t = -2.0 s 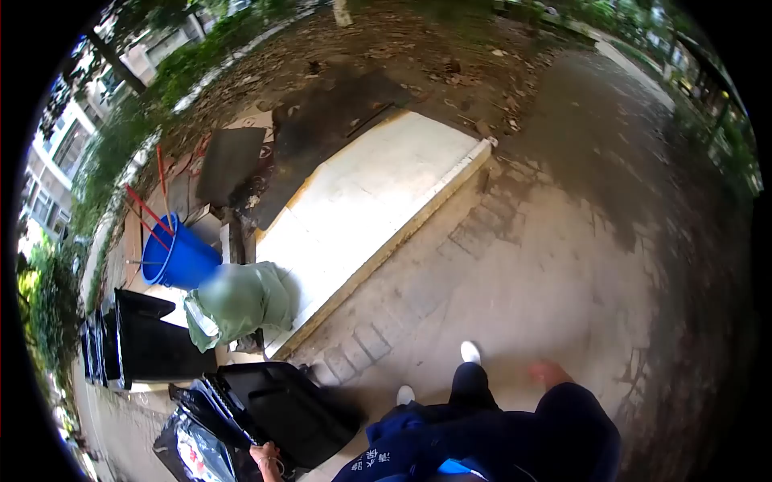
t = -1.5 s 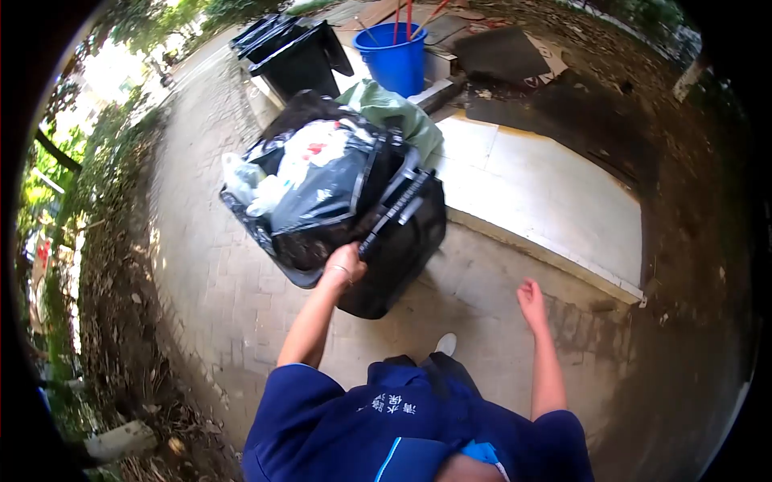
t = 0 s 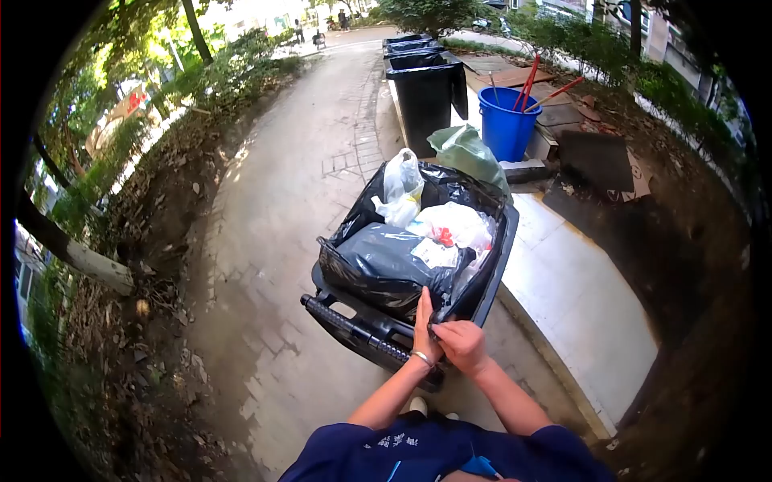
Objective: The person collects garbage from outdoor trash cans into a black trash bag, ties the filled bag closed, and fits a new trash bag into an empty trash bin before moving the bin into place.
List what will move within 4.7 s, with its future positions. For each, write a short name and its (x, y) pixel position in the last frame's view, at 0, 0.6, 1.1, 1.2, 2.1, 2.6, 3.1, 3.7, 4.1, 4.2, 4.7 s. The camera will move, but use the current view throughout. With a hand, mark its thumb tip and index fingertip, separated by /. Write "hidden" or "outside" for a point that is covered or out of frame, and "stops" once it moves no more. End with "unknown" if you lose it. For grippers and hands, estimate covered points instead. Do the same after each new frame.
filled black trash bag: (410, 241) (414, 233) (419, 228) (420, 226) (421, 222) (413, 246) (416, 274) (413, 256) (409, 246) (414, 256) (424, 256)
left hand: (448, 318)/(425, 289) (443, 265)/(442, 263) (428, 269)/(427, 270) (432, 267)/(431, 265) (460, 281)/(450, 274) (441, 284)/(439, 288) (444, 295)/(440, 294) (435, 263)/(436, 272) (459, 252)/(440, 251) (415, 249)/(382, 252) (419, 289)/(416, 289)
right hand: (444, 336)/(440, 327) (494, 232)/(517, 202) (481, 209)/(478, 211) (480, 216)/(478, 222) (467, 258)/(458, 251) (402, 195)/(396, 195) (433, 222)/(440, 237) (450, 308)/(432, 291) (431, 300)/(424, 293) (432, 299)/(424, 292) (430, 295)/(402, 276)

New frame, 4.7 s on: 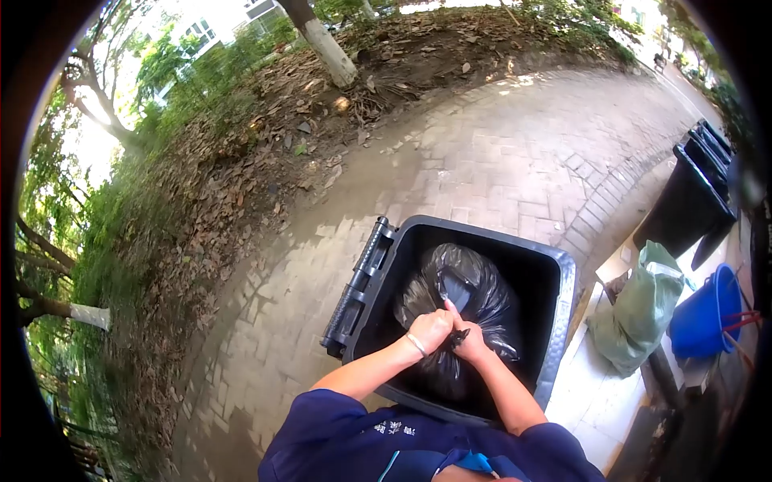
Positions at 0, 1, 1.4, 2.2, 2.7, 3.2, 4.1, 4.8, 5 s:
black wheelie bin: (456, 321) (456, 321) (474, 336) (549, 366) (599, 359) (652, 388) (647, 417) (638, 420) (647, 422)
filled black trash bag: (456, 313) (461, 308) (476, 322) (554, 340) (582, 336) (605, 376) (648, 428) (705, 441) (692, 434)
left hand: (444, 323)/(443, 320) (337, 297)/(341, 301) (356, 310)/(353, 300) (423, 334)/(417, 324) (493, 362)/(483, 341) (601, 410)/(596, 396) (611, 450)/(612, 441) (612, 452)/(611, 437) (624, 445)/(621, 429)
right hand: (448, 336)/(450, 301) (446, 310)/(452, 313) (460, 316)/(465, 313) (546, 343)/(547, 343) (584, 352)/(574, 354) (615, 390)/(608, 390) (660, 444)/(655, 446) unknown

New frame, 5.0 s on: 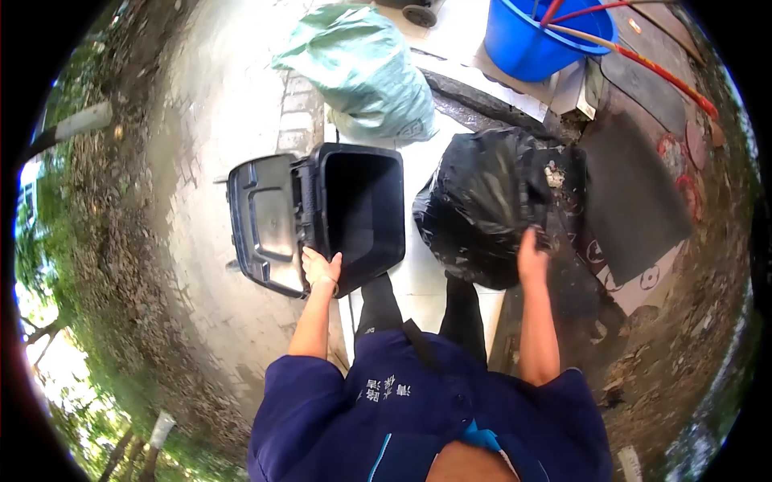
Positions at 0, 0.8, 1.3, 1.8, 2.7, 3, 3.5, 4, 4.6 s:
filled black trash bag: (495, 207) (488, 216) (491, 226) (497, 220) (485, 216) (488, 209) (490, 212) (486, 197) (525, 201)
left hand: (342, 253)/(309, 242) (406, 191)/(413, 191) (373, 162)/(389, 180) (504, 289)/(508, 251) (500, 221)/(490, 223) (494, 222)/(477, 220) (479, 251)/(486, 246) (486, 221)/(492, 214) (552, 219)/(561, 217)
right hand: (532, 229)/(528, 228) (566, 267)/(570, 251) (580, 296)/(585, 297) (533, 259)/(539, 258) (510, 228)/(506, 229) (514, 229)/(509, 229) (491, 257)/(499, 248) (499, 226)/(491, 209) (580, 213)/(575, 208)

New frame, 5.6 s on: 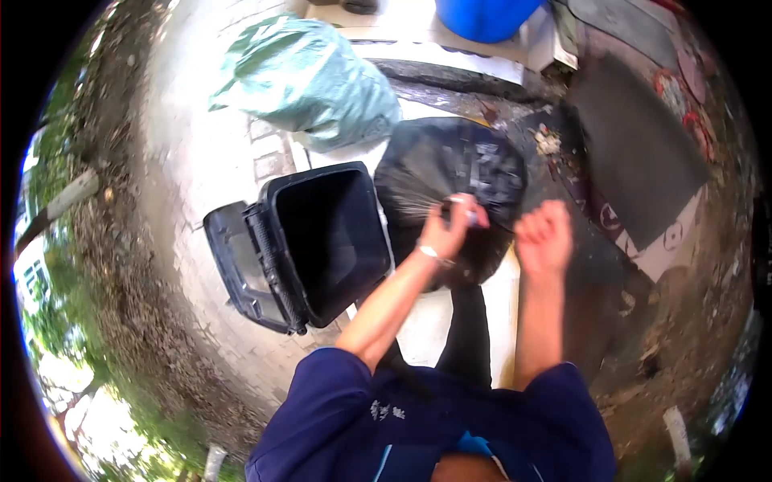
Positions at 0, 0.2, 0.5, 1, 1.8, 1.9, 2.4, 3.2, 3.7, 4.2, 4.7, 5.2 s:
black wheelie bin: (311, 245) (311, 245) (311, 245) (311, 245) (311, 245) (311, 245) (311, 245) (311, 245) (289, 257) (214, 294) (167, 304) (148, 308)
filled black trash bag: (450, 195) (486, 196) (477, 191) (465, 177) (462, 189) (464, 186) (461, 186) (460, 195) (448, 198) stops
left hand: (476, 203)/(485, 219) (557, 221)/(553, 245) (449, 203)/(463, 226) (499, 233)/(499, 217) (475, 238)/(473, 236) (473, 240)/(472, 237) (462, 203)/(467, 194) (432, 243)/(436, 235) (303, 298)/(267, 294) (218, 323)/(194, 307) (201, 338)/(194, 355) (196, 342)/(193, 353)
right hand: (560, 202)/(555, 222) (639, 214)/(636, 232) (559, 176)/(554, 178) (504, 238)/(500, 231) (484, 264)/(488, 262) (486, 256)/(486, 252) (468, 201)/(462, 196) (510, 196)/(511, 196) (534, 278)/(536, 268) (398, 294)/(396, 288) (172, 244)/(163, 217) (155, 249)/(143, 237)

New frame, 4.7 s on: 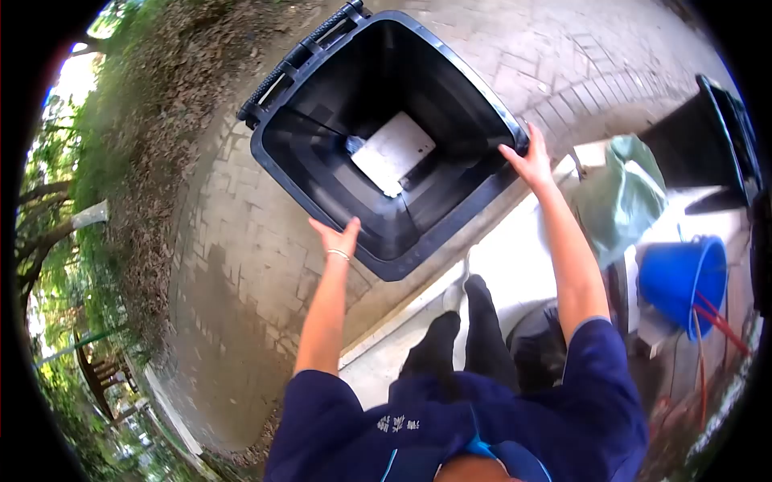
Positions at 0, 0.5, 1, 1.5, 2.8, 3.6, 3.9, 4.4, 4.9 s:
black wheelie bin: (386, 145) (362, 123) (381, 140) (378, 64) (510, 90) stops
green woven sack: (618, 199) (618, 199) (618, 199) (618, 199) (615, 205) (618, 210) (624, 221) (638, 239) (635, 258)
left hand: (349, 217)/(303, 212) (321, 201)/(292, 200) (294, 206)/(271, 190) (290, 80)/(280, 71) (617, 191)/(603, 166) (615, 146)/(612, 153) (618, 159)/(614, 163) (655, 186)/(650, 187) (669, 215)/(664, 208)
right hand: (503, 151)/(529, 127) (474, 108)/(485, 83) (468, 209)/(498, 194) (438, 89)/(459, 79) (590, 200)/(592, 205) (622, 272)/(622, 277) (644, 284)/(639, 285) (652, 322)/(646, 314) (598, 324)/(596, 314)

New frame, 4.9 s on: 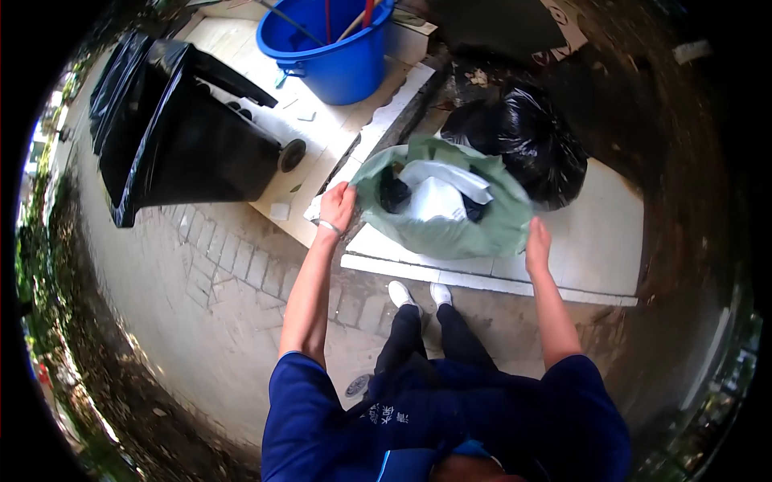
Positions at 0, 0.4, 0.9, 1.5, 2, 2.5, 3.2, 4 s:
black wheelie bin: (359, 390) (359, 390) (359, 390) (359, 390) (359, 390) (359, 390) (359, 390) (397, 472)
green woven sack: (440, 199) (437, 187) (424, 191) (421, 208) (422, 213) (456, 196) stops
left hand: (351, 187)/(348, 198) (353, 189)/(349, 196) (354, 263)/(353, 264) (386, 303)/(389, 304) (357, 289)/(370, 298) (374, 203)/(379, 211) (310, 453)/(286, 460) outside
right hand: (545, 213)/(532, 217) (526, 208)/(518, 216) (509, 218)/(510, 235) (463, 220)/(486, 178) (482, 185)/(489, 181) (554, 179)/(549, 186) (510, 270)/(512, 275) (402, 475)/(380, 463)

